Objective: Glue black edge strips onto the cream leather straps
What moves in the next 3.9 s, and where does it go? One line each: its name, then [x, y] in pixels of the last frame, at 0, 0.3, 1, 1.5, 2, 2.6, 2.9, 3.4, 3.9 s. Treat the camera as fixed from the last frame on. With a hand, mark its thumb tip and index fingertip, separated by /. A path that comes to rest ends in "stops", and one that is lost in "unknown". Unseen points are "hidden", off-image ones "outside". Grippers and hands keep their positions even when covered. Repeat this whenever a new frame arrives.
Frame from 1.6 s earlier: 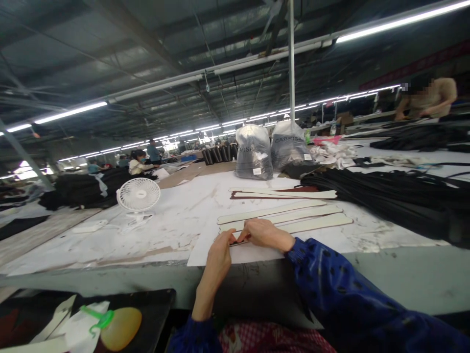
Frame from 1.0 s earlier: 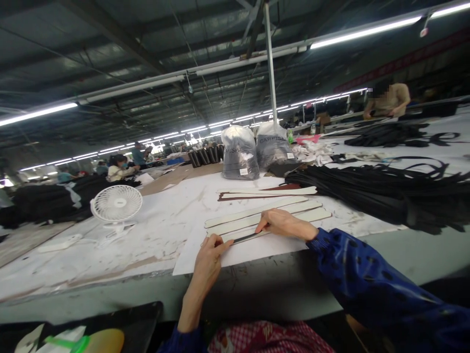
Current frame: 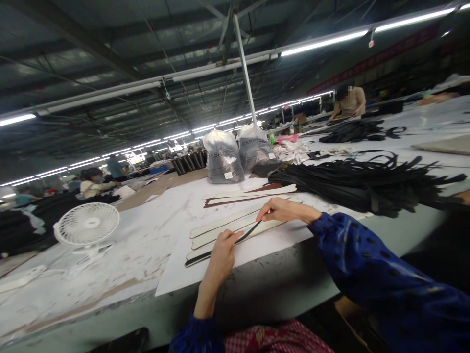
black edge strip: [246, 235] [251, 234] [249, 237] [238, 241] [239, 241] [240, 240] [239, 241] [240, 241] [235, 253]
cream leather strap: [245, 230] [245, 230] [245, 230] [245, 230] [245, 230] [245, 230] [245, 230] [245, 230] [236, 247]
left hand: [231, 241]/[245, 233] [231, 244]/[249, 236] [237, 234]/[250, 229] [260, 230]/[271, 220] [260, 230]/[275, 223] [263, 229]/[281, 223] [262, 229]/[280, 223] [264, 230]/[280, 223] [264, 245]/[279, 230]
right hand: [264, 220]/[256, 222] [275, 221]/[266, 223] [275, 223]/[266, 226] [294, 208]/[289, 209] [308, 207]/[302, 207] [306, 211]/[303, 209] [310, 210]/[304, 209] [307, 202]/[305, 201] [270, 226]/[268, 229]

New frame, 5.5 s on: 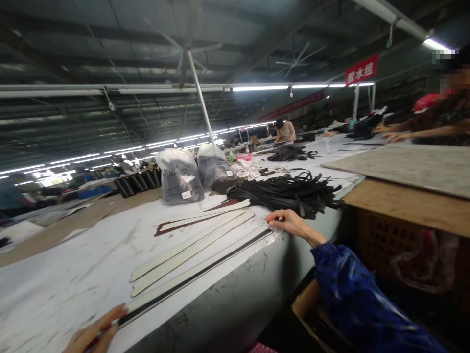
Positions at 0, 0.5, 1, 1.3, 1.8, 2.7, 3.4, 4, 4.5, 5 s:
black edge strip: [208, 269] [206, 270] [205, 270] [212, 267] [215, 265] [217, 264] [217, 263] [198, 283] [273, 275] hidden
cream leather strap: [207, 264] [205, 265] [205, 265] [213, 259] [217, 258] [218, 256] [218, 256] [197, 277] [272, 267] hidden
right hand: [269, 223]/[266, 221] [267, 230]/[264, 228] [266, 231]/[264, 229] [265, 230]/[265, 227] [266, 230]/[266, 226] [266, 231]/[265, 226] [271, 215]/[269, 215] [239, 256]/[232, 245] [296, 268]/[301, 267] [323, 269]/[329, 282]

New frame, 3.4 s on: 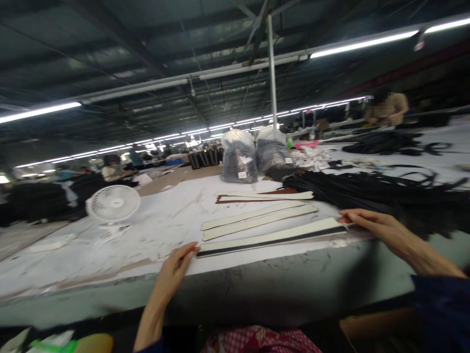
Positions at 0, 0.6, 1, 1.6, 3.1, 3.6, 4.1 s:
black edge strip: [270, 243] [251, 252] [336, 280] hidden [399, 188] [468, 136] [262, 310]
cream leather strap: [270, 237] [251, 248] [336, 271] hidden hidden hidden hidden
left hand: [194, 255]/[196, 245] [202, 265]/[200, 251] [200, 257]/[202, 248] [194, 239]/[197, 232] unknown
right hand: [344, 215]/[339, 215] [296, 246]/[288, 232] [378, 287]/[384, 289] [427, 308]/[434, 328] [406, 186]/[387, 183] [453, 162]/[448, 173] [274, 316]/[260, 309]

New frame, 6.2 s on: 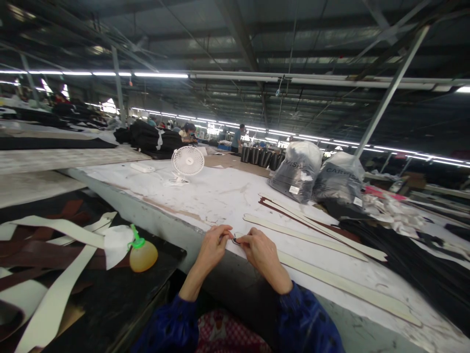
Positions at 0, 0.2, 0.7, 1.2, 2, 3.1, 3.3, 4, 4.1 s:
black edge strip: [235, 240] [234, 240] [234, 239] [257, 246] [258, 250] [295, 263] [297, 267] stops
left hand: [226, 235]/[233, 229] [225, 235]/[233, 229] [229, 238]/[238, 232] [227, 242]/[245, 238] [228, 243]/[246, 244] [258, 254]/[276, 254] stops
right hand: [241, 241]/[235, 241] [242, 241]/[235, 241] [243, 241]/[234, 240] [279, 249]/[267, 247] [282, 257]/[266, 256] [316, 266]/[301, 264] [317, 272]/[302, 268] stops

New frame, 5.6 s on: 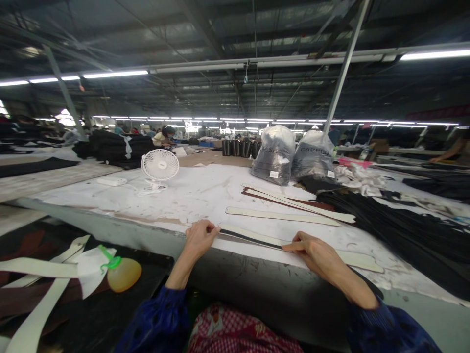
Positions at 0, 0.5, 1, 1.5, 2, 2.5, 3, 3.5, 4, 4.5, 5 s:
black edge strip: [276, 247] [279, 246] [296, 251] [294, 252] [269, 246] [272, 245] [283, 249] stops
left hand: [214, 227]/[213, 230] [261, 236]/[270, 238] [267, 246]/[286, 247] [266, 248]/[287, 250] [307, 253]/[315, 258] [313, 250]/[322, 253] [316, 257]/[329, 256] [313, 256]/[339, 259] [312, 257]/[337, 262] [313, 257]/[338, 263] [319, 262]/[346, 263]
right hand: [294, 248]/[283, 251] [295, 248]/[280, 249] [337, 257]/[319, 254] [336, 259]/[318, 257] [334, 259]/[317, 257] [334, 259]/[318, 258] [355, 262]/[339, 256] [390, 270]/[378, 266] [391, 275]/[379, 269] [392, 260]/[384, 257] [353, 255]/[345, 252]

